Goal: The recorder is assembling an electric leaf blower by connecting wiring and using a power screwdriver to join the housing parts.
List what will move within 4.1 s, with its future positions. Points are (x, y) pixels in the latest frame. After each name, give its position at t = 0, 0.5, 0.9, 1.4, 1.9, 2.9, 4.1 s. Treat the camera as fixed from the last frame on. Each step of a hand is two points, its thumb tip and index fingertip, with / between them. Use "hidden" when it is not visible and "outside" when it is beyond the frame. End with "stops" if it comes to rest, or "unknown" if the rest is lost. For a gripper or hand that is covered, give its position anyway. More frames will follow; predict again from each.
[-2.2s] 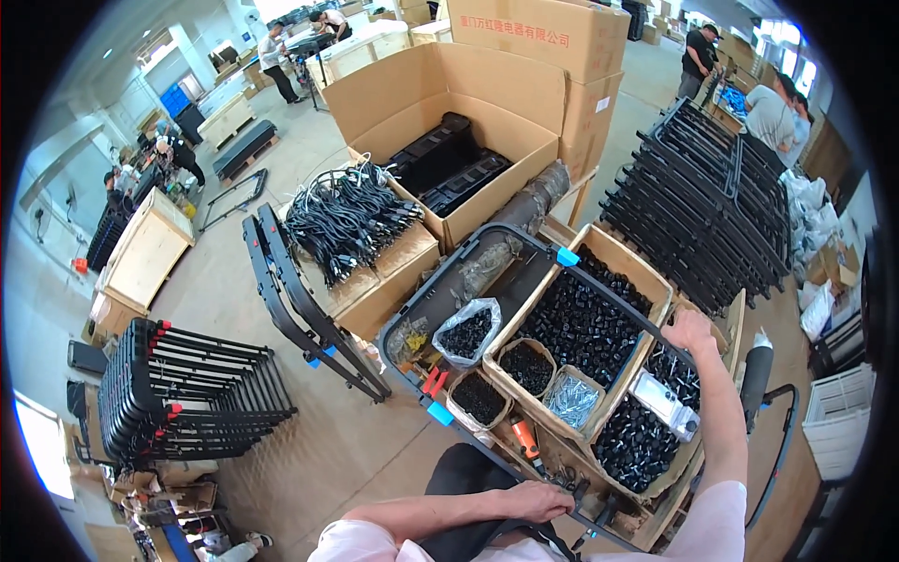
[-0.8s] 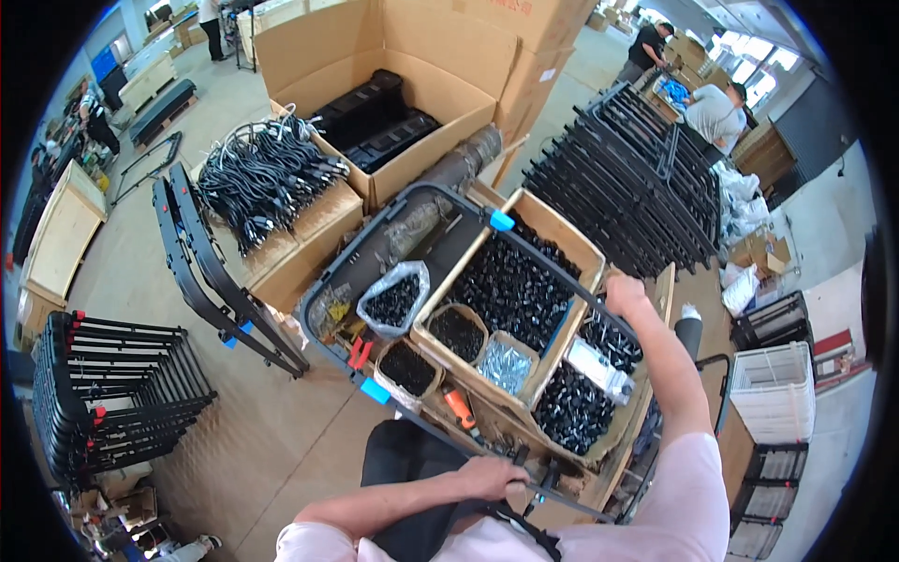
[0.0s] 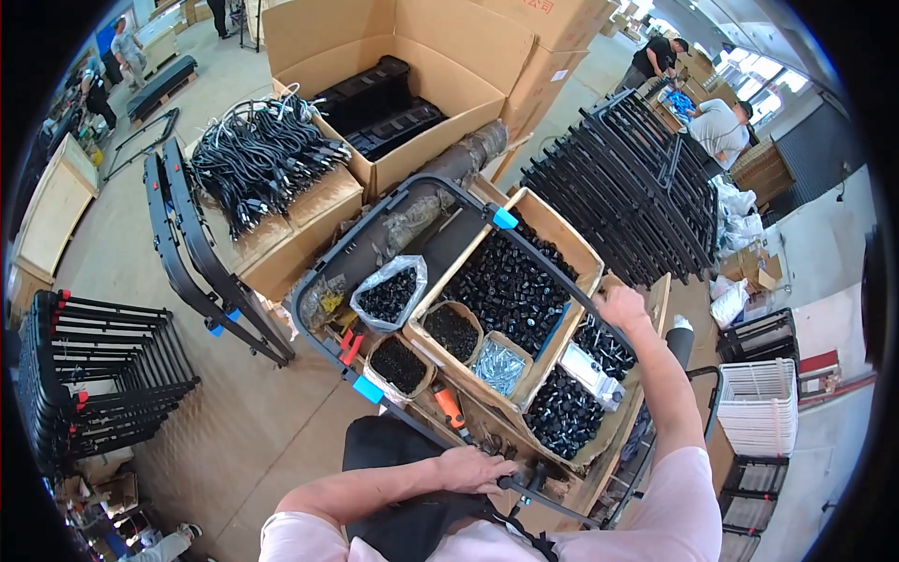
right hand: (599, 304)/(615, 305) (615, 323)/(622, 315) (618, 311)/(618, 306) (611, 318)/(618, 313) (602, 316)/(617, 316) (618, 309)/(620, 302) (596, 306)/(610, 297)

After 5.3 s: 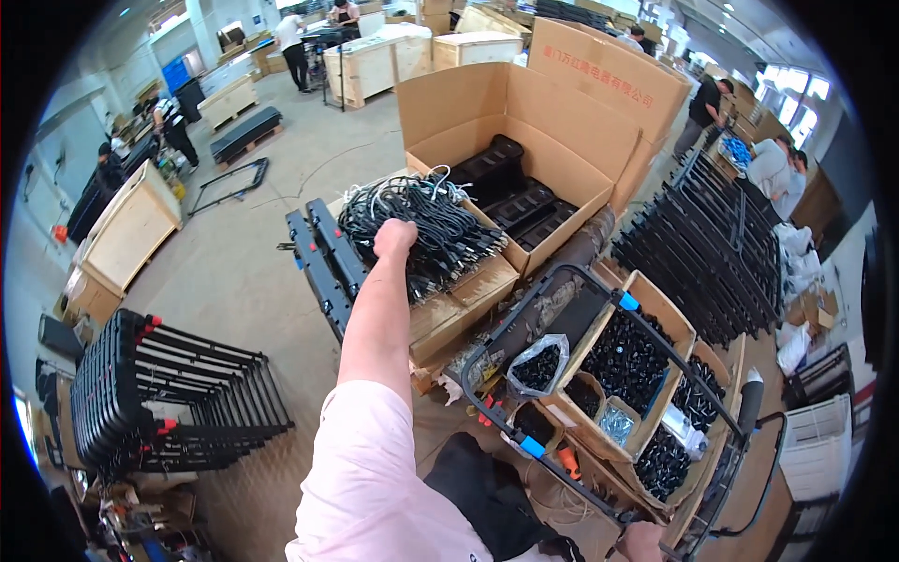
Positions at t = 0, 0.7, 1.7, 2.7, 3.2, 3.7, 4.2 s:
black power cord: (396, 225) (403, 207) (597, 380) (585, 441) (572, 460) (565, 536) (533, 518)
left hand: (416, 226)/(408, 233) (394, 190)/(396, 195) (572, 402)/(572, 401) (579, 449)/(569, 463) (560, 470)/(547, 487) (485, 522)/(492, 503) (533, 489)/(539, 489)
right hand: (621, 536)/(633, 529) (622, 534)/(630, 518) (623, 528)/(627, 522) (665, 405)/(651, 398) (694, 405)/(684, 403) (615, 477)/(603, 468) (532, 533)/(518, 524)

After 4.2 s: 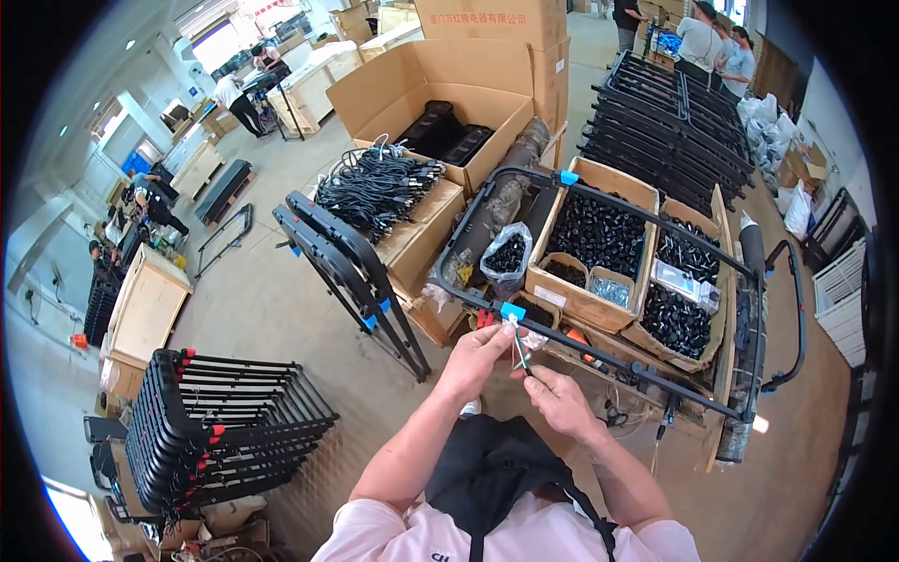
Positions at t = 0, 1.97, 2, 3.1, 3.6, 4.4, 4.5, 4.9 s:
black power cord: (525, 365) (482, 341) (482, 341) (458, 334) (478, 306) (466, 297) (466, 296) (472, 289)
left hand: (509, 329)/(522, 336) (466, 315)/(472, 324) (466, 318)/(471, 327) (439, 350)/(442, 358) (456, 336)/(463, 341) (461, 323)/(468, 330) stops
right hand: (529, 380)/(516, 378) (461, 346)/(463, 347) (461, 345)/(463, 346) (475, 296)/(487, 309) (503, 247)/(496, 256) (467, 259)/(470, 265) (468, 258)/(470, 263) (485, 251)/(487, 258)

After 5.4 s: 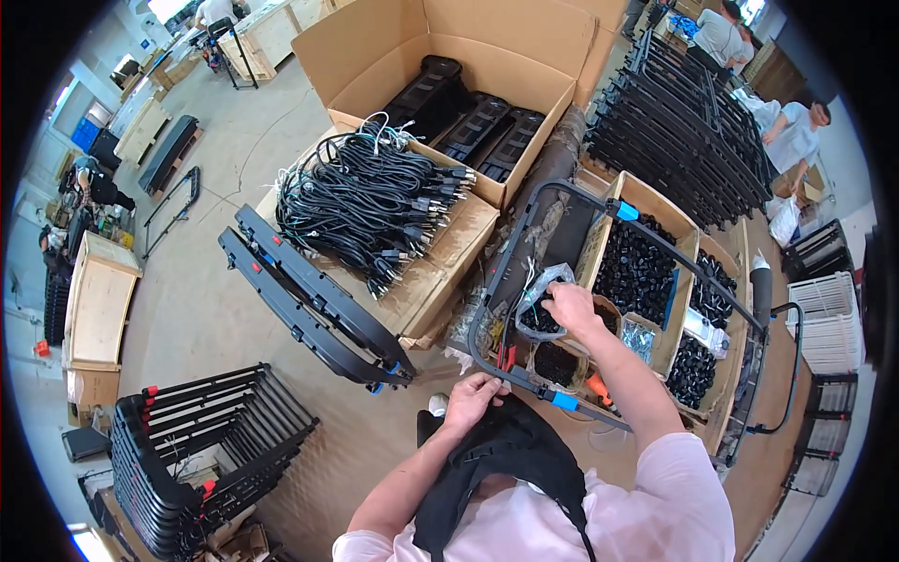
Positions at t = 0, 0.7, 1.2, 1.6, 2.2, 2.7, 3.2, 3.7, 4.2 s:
black power cord: (506, 354) (507, 355) (502, 354) (502, 354) (502, 350) (494, 389) (476, 404) (468, 408) (492, 383)
small black cord clip: hidden (566, 305) (482, 392) (486, 392) (479, 397) (495, 393) (488, 383) stops
left hand: (498, 381)/(503, 385) (499, 381)/(503, 386) (495, 382)/(499, 380) (494, 381)/(499, 380) (483, 378)/(493, 377) (494, 376)/(496, 380) (491, 376)/(492, 380) (488, 376)/(488, 386) (488, 387)/(489, 396)
right hand: (548, 305)/(553, 295) (568, 302)/(568, 304) (486, 397)/(488, 387) (485, 400)/(484, 389) (478, 407)/(477, 394) (502, 400)/(504, 410) (500, 377)/(491, 382) (494, 384)/(484, 385) (494, 391)/(492, 383)

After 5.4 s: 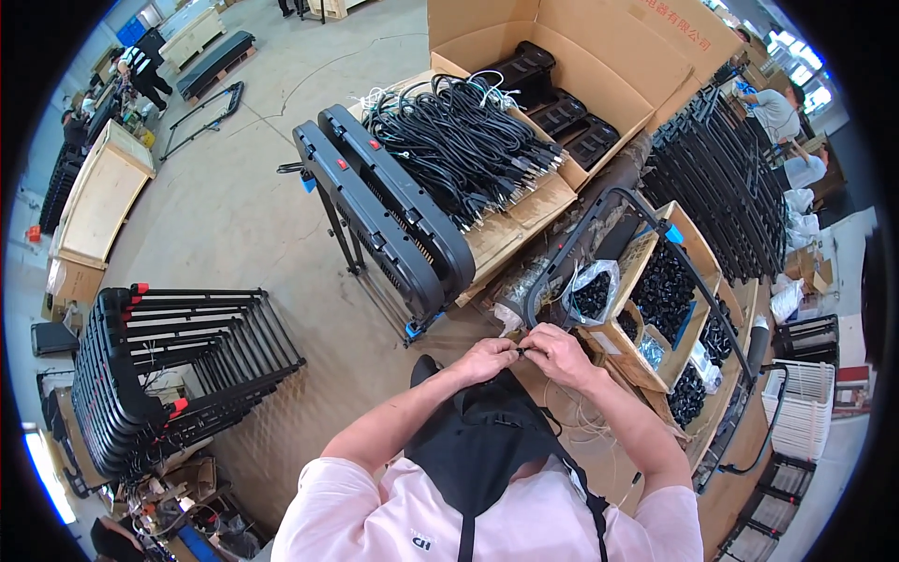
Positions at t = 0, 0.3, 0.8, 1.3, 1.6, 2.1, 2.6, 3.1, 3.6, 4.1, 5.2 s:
black power cord: (518, 350) (519, 351) (519, 350) (520, 358) (510, 356) (511, 362) (504, 362) (501, 368) (508, 363) (524, 345) (508, 344)
small black cord clip: (517, 350) (518, 351) (513, 356) (509, 361) (501, 359) (514, 360) (512, 353) (513, 352) (524, 350) (537, 344) hidden
red-handled pliers: (539, 327) (539, 327) (539, 327) (539, 327) (529, 326) (529, 404) (529, 387) (536, 389) (535, 394) (533, 384) (515, 370)
left hand: (515, 356)/(515, 360) (517, 356)/(515, 363) (515, 356)/(515, 363) (506, 367)/(501, 372) (502, 364)/(500, 371) (514, 363)/(513, 369) (511, 358)/(510, 367) (512, 358)/(508, 366) (515, 354)/(518, 360) (555, 318)/(547, 303) (561, 312)/(545, 308)
right hand: (529, 355)/(528, 345) (529, 356)/(527, 348) (530, 355)/(530, 351) (515, 358)/(533, 346) (512, 343)/(520, 345) (507, 417)/(529, 397) (509, 411)/(530, 379) (516, 413)/(534, 377) (507, 413)/(539, 379) (502, 398)/(538, 369) (492, 386)/(514, 364)

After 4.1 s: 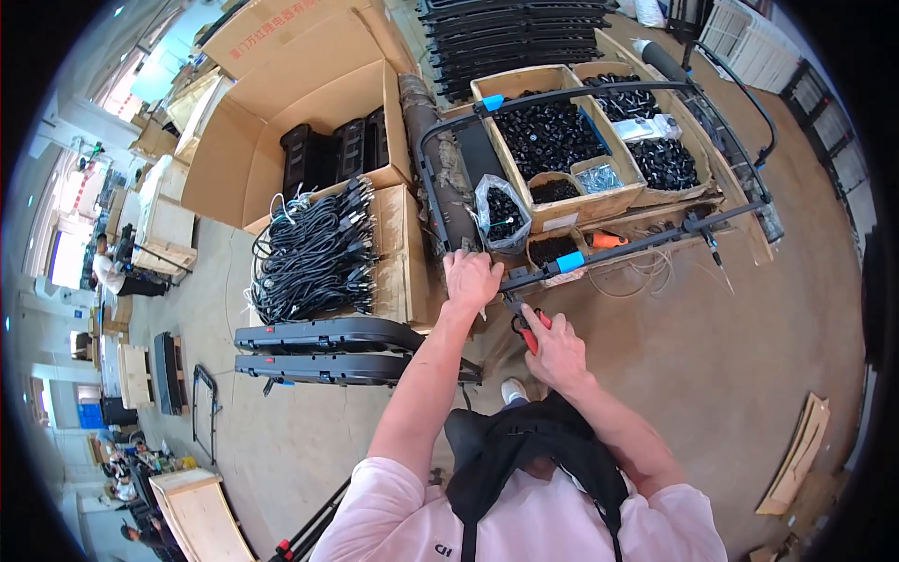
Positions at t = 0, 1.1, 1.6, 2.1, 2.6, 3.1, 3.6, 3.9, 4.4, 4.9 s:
black power cord: (508, 303) (499, 316) (509, 305) (499, 238) stops
red-handled pliers: (528, 326) (522, 326) (542, 320) (517, 298) (519, 278) (519, 278) (519, 278) (519, 278) hidden hidden
black vented plastic housing cover: (353, 150) (353, 150) (353, 150) (353, 150) (362, 155) (352, 165) (336, 97) (444, 126) (467, 202) (462, 204)
left hand: (499, 263)/(484, 261) (498, 254)/(489, 265) (495, 256)/(486, 267) (437, 199)/(433, 199) (364, 171)/(356, 175) (366, 172)/(362, 177) (301, 86)/(298, 95) (418, 143)/(416, 145) (463, 268)/(439, 264) (453, 271)/(438, 262)
right hand: (534, 354)/(529, 308) (527, 352)/(526, 319) (539, 337)/(547, 334) (534, 319)/(534, 321) (620, 331)/(619, 334) (657, 342)/(656, 350) (594, 182)/(595, 189) (491, 177)/(498, 169) (488, 245)/(500, 244) (481, 247)/(487, 235)

